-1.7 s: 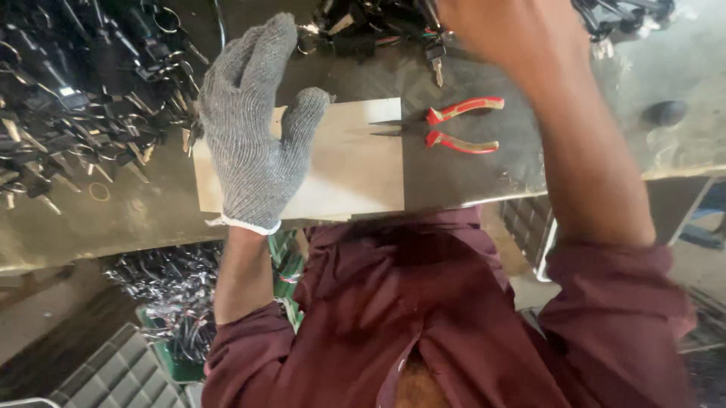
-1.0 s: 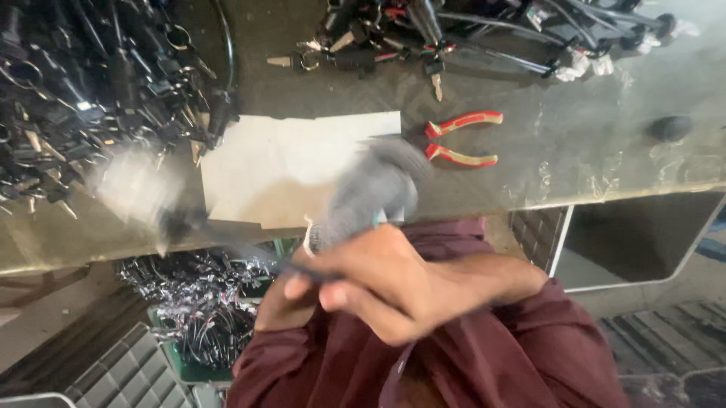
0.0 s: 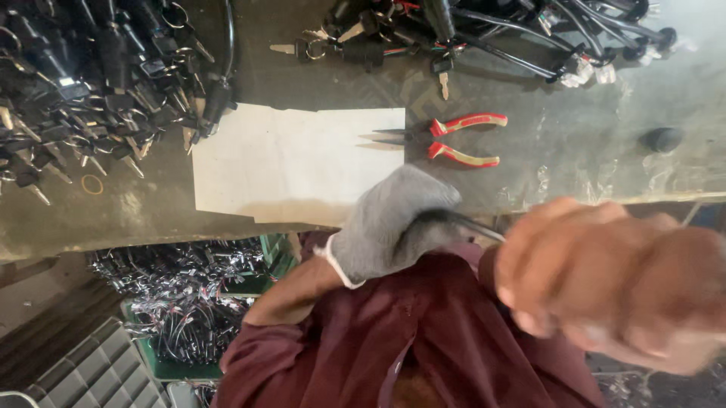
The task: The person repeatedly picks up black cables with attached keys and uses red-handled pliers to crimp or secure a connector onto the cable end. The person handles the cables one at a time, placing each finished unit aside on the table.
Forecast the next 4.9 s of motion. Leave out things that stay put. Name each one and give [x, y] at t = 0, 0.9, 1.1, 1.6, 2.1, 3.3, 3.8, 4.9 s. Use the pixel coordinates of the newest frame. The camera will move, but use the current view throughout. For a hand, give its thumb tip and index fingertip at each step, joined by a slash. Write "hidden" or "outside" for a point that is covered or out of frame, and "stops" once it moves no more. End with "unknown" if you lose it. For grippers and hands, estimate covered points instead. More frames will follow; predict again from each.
red-handled needle-nose pliers: [440, 138] [440, 138] [440, 138] [440, 138] [440, 138] [496, 144] [422, 170] [423, 203]
black cable with key switch: [471, 224] [303, 199] [280, 176] [357, 118] [319, 136] [421, 118] [472, 133] [462, 126]
left hand: [456, 228]/[446, 194] [393, 202]/[380, 180] [403, 203]/[382, 171] [405, 207]/[388, 156] [409, 218]/[417, 175] [388, 187]/[401, 164] [398, 235]/[401, 178] [391, 209]/[381, 157]
right hand: [666, 309]/[653, 320] [410, 193]/[403, 157] [404, 191]/[400, 162] [406, 183]/[396, 167] [406, 203]/[377, 180] [468, 166]/[468, 138] [385, 166]/[426, 156] [400, 191]/[419, 177]

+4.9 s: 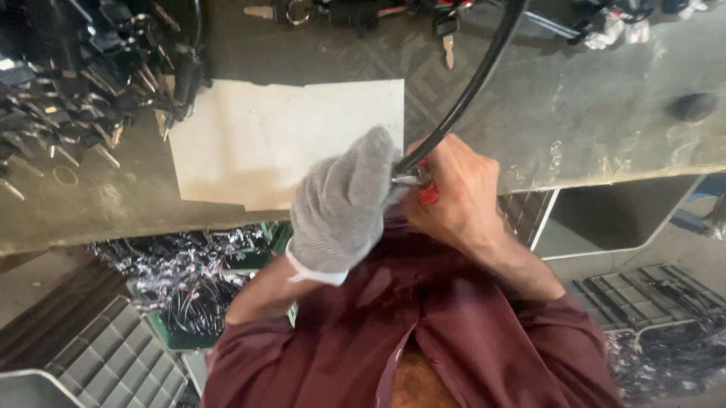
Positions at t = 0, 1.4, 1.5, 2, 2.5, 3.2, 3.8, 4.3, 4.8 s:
red-handled needle-nose pliers: [424, 180] [437, 112] stops
black cable with key switch: hidden hidden [426, 124] [320, 231] [295, 215] [501, 270] [280, 181] [281, 168] [352, 86]
left hand: [390, 190]/[378, 135] [312, 105]/[288, 68] [341, 159]/[293, 97] [399, 172]/[392, 144] [271, 214]/[335, 202] [469, 279]/[475, 262] [378, 167]/[363, 149] [400, 193]/[377, 130] [404, 182]/[374, 110]
right hand: [400, 169]/[419, 153] outside/[437, 6] [431, 92]/[432, 93] [351, 237]/[343, 211] [371, 219]/[373, 198] outside/[670, 203] [405, 164]/[390, 129] [405, 176]/[392, 146] [406, 165]/[391, 162]

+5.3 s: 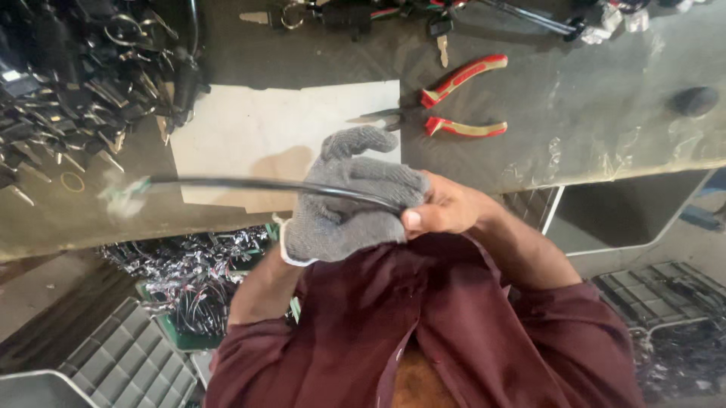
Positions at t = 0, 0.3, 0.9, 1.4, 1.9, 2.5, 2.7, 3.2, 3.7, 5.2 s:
red-handled needle-nose pliers: [432, 112] [432, 112] [464, 106] [418, 158] [427, 167] [432, 185] [433, 186] [433, 184] [428, 192] [446, 158]
black cable with key switch: [312, 189] [351, 92] [409, 97] [466, 117] [441, 106] [462, 116] [453, 111] [450, 108] [457, 113] [500, 131]
left hand: [398, 227]/[398, 180] [392, 168]/[400, 144] [374, 167]/[385, 147] [380, 215]/[382, 145] [405, 197]/[364, 123] [406, 198]/[381, 143] [398, 195]/[381, 147] [384, 190]/[380, 158] [387, 172]/[392, 142] [431, 221]/[431, 169]
right hand: [407, 220]/[359, 186] [399, 173]/[391, 136] [431, 143]/[466, 97] [382, 149]/[427, 142] [403, 162]/[420, 138] [415, 167]/[430, 155] [421, 187]/[432, 166] [422, 186]/[434, 170] [409, 194]/[411, 162] [415, 126]/[445, 132]

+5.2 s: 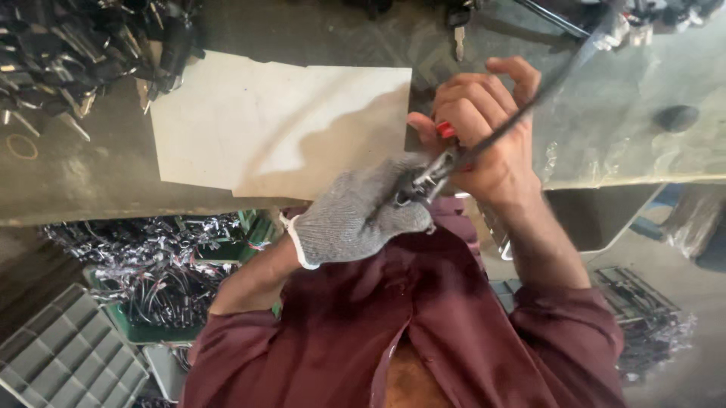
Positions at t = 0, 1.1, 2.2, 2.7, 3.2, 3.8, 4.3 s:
red-handled needle-nose pliers: [449, 153] [460, 95] stops
black cable with key switch: hidden hidden [356, 196] [320, 125] [466, 234] [343, 122] [302, 87]
left hand: [425, 216]/[426, 164] [356, 51]/outside [363, 161]/[386, 130] [328, 154]/[348, 118] [421, 251]/[428, 234] [328, 150]/[356, 156] [345, 129]/[351, 114]
right hand: [416, 118]/[448, 126] outside [397, 228]/[387, 200] [391, 198]/[435, 127] [594, 289]/[491, 253] [473, 96]/[456, 25] [527, 125]/[576, 97]

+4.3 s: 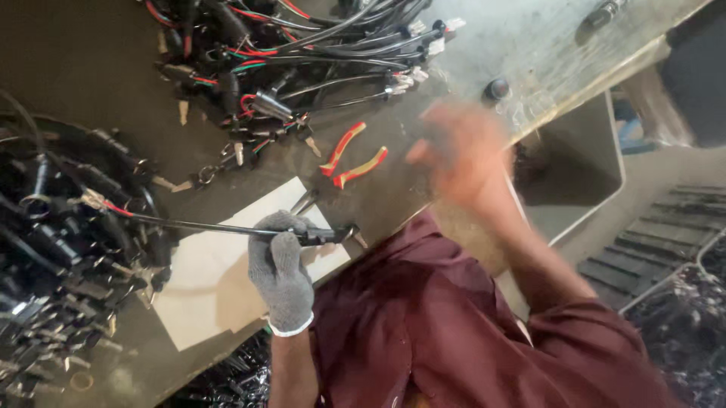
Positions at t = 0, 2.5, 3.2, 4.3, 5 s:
black cable with key switch: [244, 230] [249, 241] [281, 279] [310, 285] [259, 263]
left hand: [287, 238]/[291, 225] [300, 246]/[303, 229] [335, 252]/[305, 236] [334, 244]/[325, 220] [333, 254]/[332, 240]
right hand: [423, 152]/[434, 117] [322, 196]/[293, 100] [334, 240]/[321, 215] [332, 246]/[318, 201] [326, 255]/[310, 233]

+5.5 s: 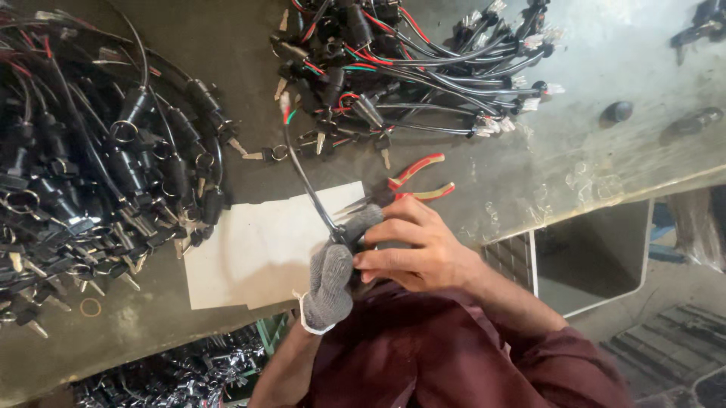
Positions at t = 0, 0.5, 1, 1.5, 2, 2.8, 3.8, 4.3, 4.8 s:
red-handled needle-nose pliers: [399, 190] [399, 190] [407, 194] [425, 207] [397, 215] [411, 220] [427, 238] [430, 229] [433, 166]
black cable with key switch: [327, 219] [323, 211] [323, 211] [336, 195] [341, 204] [344, 202] [328, 205] [347, 189] [291, 209]
left hand: [344, 252]/[365, 226] [348, 244]/[361, 217] [358, 271]/[376, 222] [331, 227]/[369, 215] [340, 235]/[362, 211] [359, 222]/[387, 196] [365, 219]/[353, 190] [373, 217]/[382, 197] [335, 234]/[363, 228]
right hand: [365, 278]/[360, 259] [371, 255]/[378, 221] [394, 213]/[409, 173] [436, 195]/[420, 179] [411, 184]/[397, 175] [402, 208]/[419, 190] [432, 238]/[448, 233] [411, 213]/[456, 219] [384, 241]/[422, 169]

